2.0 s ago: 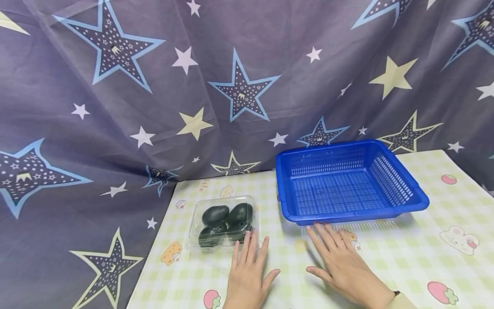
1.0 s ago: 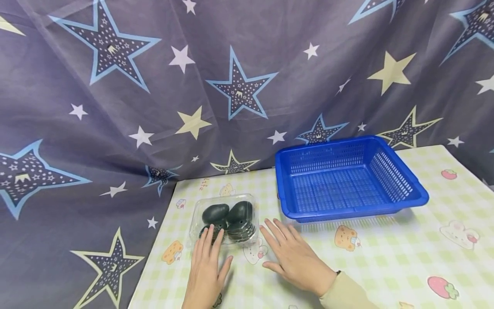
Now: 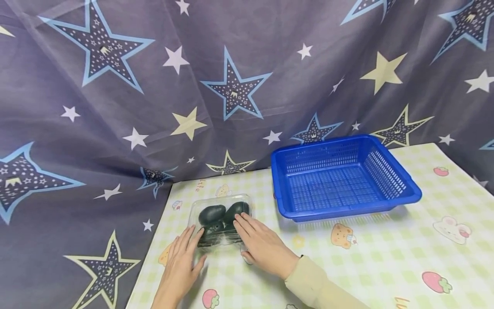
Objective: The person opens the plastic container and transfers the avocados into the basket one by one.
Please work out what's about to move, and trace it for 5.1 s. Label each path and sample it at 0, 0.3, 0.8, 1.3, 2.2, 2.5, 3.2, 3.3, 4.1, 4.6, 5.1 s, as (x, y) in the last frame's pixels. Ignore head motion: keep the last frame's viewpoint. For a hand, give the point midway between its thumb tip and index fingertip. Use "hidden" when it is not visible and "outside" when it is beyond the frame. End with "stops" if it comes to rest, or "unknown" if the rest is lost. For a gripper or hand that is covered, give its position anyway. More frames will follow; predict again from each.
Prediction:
left hand: (200, 241) (198, 238) (198, 238) (198, 237) (198, 237) (197, 237) (194, 234) (193, 236) (191, 232) (190, 229) (187, 219)
right hand: (232, 236) (231, 233) (231, 232) (231, 229) (228, 225) (224, 226) (227, 227) (226, 227) (228, 226) (229, 223) (227, 219)

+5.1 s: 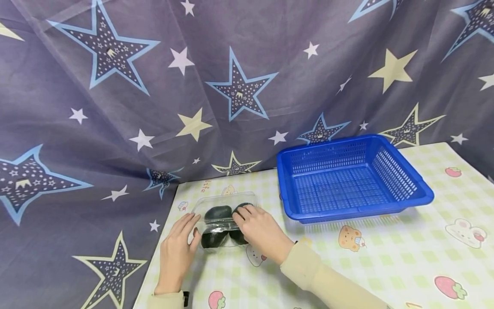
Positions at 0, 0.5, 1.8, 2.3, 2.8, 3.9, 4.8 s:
clear plastic clamshell container: (226, 219) (225, 218) (226, 213) (226, 208) (226, 207) stops
left hand: (192, 220) (190, 212) (183, 190) (180, 181) (179, 178) (186, 193) (191, 216)
right hand: (233, 220) (233, 207) (239, 180) (241, 175) (242, 175) (240, 181) (238, 206)

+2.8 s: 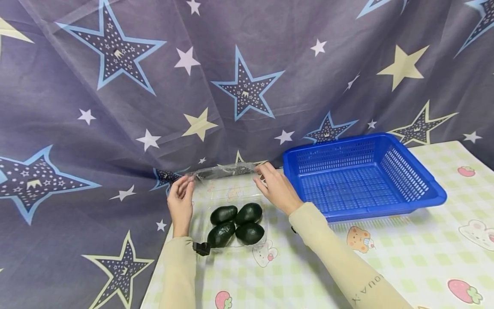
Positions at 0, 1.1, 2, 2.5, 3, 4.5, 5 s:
dark green avocado: (249, 215) (249, 215) (249, 215) (247, 213) (247, 213) (258, 195) (280, 188)
left hand: (185, 178) (192, 193) (197, 216) (198, 221) stops
right hand: (248, 175) (246, 181) (244, 206) (243, 208) (240, 209) (251, 194) (273, 186)

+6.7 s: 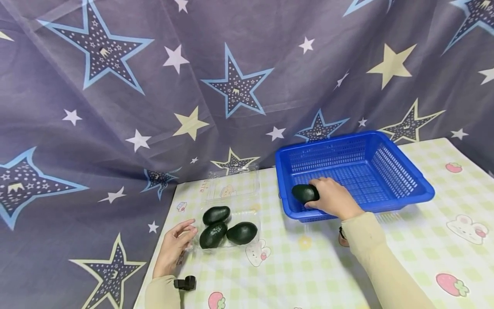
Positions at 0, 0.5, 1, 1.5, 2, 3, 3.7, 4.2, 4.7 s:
right hand: (299, 195) (299, 198) (300, 192) (295, 189) (272, 187) (238, 215) (228, 229) (227, 237) (228, 233)

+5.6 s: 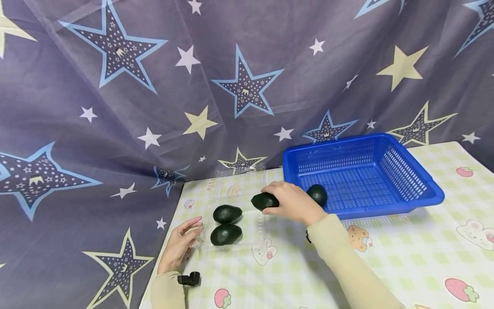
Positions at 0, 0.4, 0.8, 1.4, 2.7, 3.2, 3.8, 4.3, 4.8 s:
dark green avocado: (266, 202) (273, 197) (287, 193) (315, 189) (327, 201) stops
right hand: (255, 202) (262, 197) (275, 194) (302, 191) (313, 198) (311, 196) (282, 188) (258, 197) (235, 210)

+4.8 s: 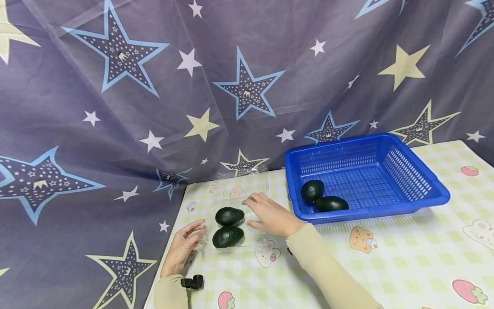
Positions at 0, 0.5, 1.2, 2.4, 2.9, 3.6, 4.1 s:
dark green avocado: (228, 237) (228, 237) (226, 238) (226, 233) (234, 221) (252, 211) (267, 202)
right hand: (238, 212) (224, 222) (217, 229) (216, 229) (224, 219) (241, 208) (254, 200)

